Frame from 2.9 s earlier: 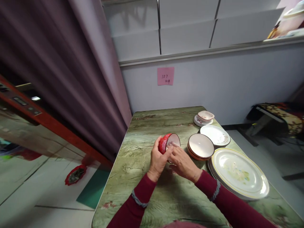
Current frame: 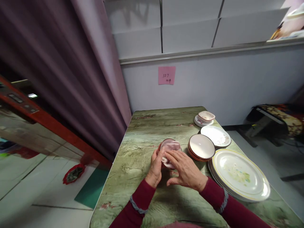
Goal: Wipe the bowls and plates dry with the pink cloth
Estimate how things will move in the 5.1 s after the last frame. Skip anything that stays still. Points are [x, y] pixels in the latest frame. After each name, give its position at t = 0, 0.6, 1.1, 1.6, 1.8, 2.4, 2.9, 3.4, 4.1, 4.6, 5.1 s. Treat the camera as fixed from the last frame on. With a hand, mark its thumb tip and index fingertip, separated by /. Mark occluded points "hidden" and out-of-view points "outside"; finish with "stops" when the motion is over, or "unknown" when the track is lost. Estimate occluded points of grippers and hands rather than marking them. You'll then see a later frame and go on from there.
red bowl with white inside: [169, 153] [171, 151] [168, 149] [167, 151] [167, 152] [168, 148] [164, 146] [164, 149] [160, 148] [167, 155] [179, 159]
pink cloth: [170, 154] [171, 159] [165, 159] [165, 159] [165, 160] [166, 155] [163, 151] [165, 153] [162, 154] [164, 163] [172, 167]
right hand: [167, 188]/[165, 154] [170, 166]/[165, 156] [166, 164]/[161, 157] [164, 163]/[160, 157] [167, 166]/[161, 160] [166, 158]/[162, 156] [166, 157]/[161, 153] [167, 157]/[164, 153] [162, 161]/[159, 157] [163, 174]/[159, 168] [174, 167]/[168, 168]

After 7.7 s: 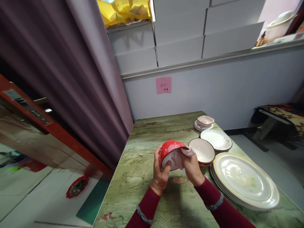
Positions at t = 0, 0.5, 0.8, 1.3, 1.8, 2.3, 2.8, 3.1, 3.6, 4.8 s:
red bowl with white inside: [173, 155] [169, 165] [169, 164] [174, 162] [172, 165] [169, 165] [175, 161] [174, 164] [171, 167] [173, 164]
pink cloth: [182, 156] [176, 165] [180, 156] [185, 162] [178, 166] [179, 166] [182, 167] [184, 163] [181, 164] [180, 165]
left hand: [168, 161]/[161, 147] [174, 172]/[166, 153] [163, 163]/[160, 153] [167, 164]/[163, 152] [175, 173]/[170, 152] [175, 171]/[158, 148] [172, 165]/[163, 152] [172, 169]/[166, 154] [173, 174]/[161, 150] [171, 175]/[172, 156]
right hand: [177, 150]/[176, 147] [176, 159]/[168, 149] [173, 158]/[173, 147] [178, 158]/[178, 153] [181, 160]/[173, 150] [180, 162]/[175, 150] [176, 162]/[174, 159] [181, 162]/[177, 155] [181, 164]/[175, 151] [184, 161]/[174, 149]

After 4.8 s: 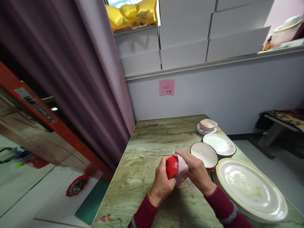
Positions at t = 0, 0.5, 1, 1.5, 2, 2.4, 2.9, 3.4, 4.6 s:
red bowl with white inside: [175, 168] [178, 157] [171, 163] [172, 154] [173, 164] [172, 159] [174, 152] [173, 152] [172, 157]
pink cloth: [181, 168] [183, 159] [172, 160] [176, 154] [176, 163] [178, 155] [181, 151] [181, 148] [177, 149]
left hand: [173, 179]/[174, 159] [174, 163]/[169, 149] [171, 167]/[169, 156] [166, 156]/[163, 148] [172, 171]/[172, 152] [169, 157]/[157, 140] [167, 152]/[164, 142] [170, 153]/[170, 144] [166, 150]/[170, 149]
right hand: [186, 164]/[176, 152] [181, 157]/[179, 154] [176, 158]/[170, 151] [179, 155]/[174, 152] [180, 161]/[172, 151] [180, 155]/[175, 143] [182, 154]/[179, 154] [183, 150]/[178, 141] [174, 161]/[168, 156]

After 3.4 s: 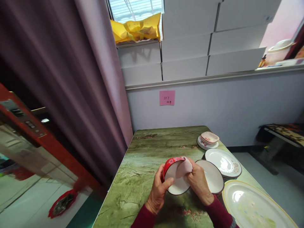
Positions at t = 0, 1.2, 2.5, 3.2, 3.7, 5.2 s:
red bowl with white inside: [176, 175] [175, 181] [178, 189] [170, 181] [177, 195] [184, 181]
pink cloth: [184, 168] [180, 170] [180, 191] [195, 170] [175, 177] [192, 184]
left hand: [173, 177]/[171, 164] [169, 173]/[172, 170] [175, 181]/[175, 176] [166, 176]/[165, 171] [179, 190]/[175, 179] [178, 191]/[168, 169]
right hand: [187, 171]/[180, 160] [177, 186]/[169, 178] [176, 183]/[171, 180] [197, 167]/[194, 161] [182, 183]/[182, 180] [185, 176]/[185, 171]

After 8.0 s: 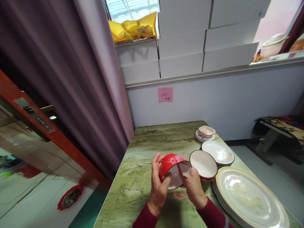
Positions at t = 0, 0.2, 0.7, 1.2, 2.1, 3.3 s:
red bowl with white inside: [175, 171] [174, 170] [175, 172] [170, 163] [178, 170] [173, 167]
pink cloth: [186, 170] [182, 160] [179, 158] [181, 174] [177, 164] [171, 171]
left hand: [170, 173]/[160, 155] [176, 180]/[167, 157] [178, 184]/[171, 162] [166, 164]/[162, 154] [170, 163]/[174, 162] [169, 163]/[169, 164]
right hand: [178, 166]/[177, 163] [183, 164]/[176, 156] [182, 161]/[174, 155] [175, 166]/[175, 167] [175, 175]/[168, 170] [174, 174]/[169, 171]

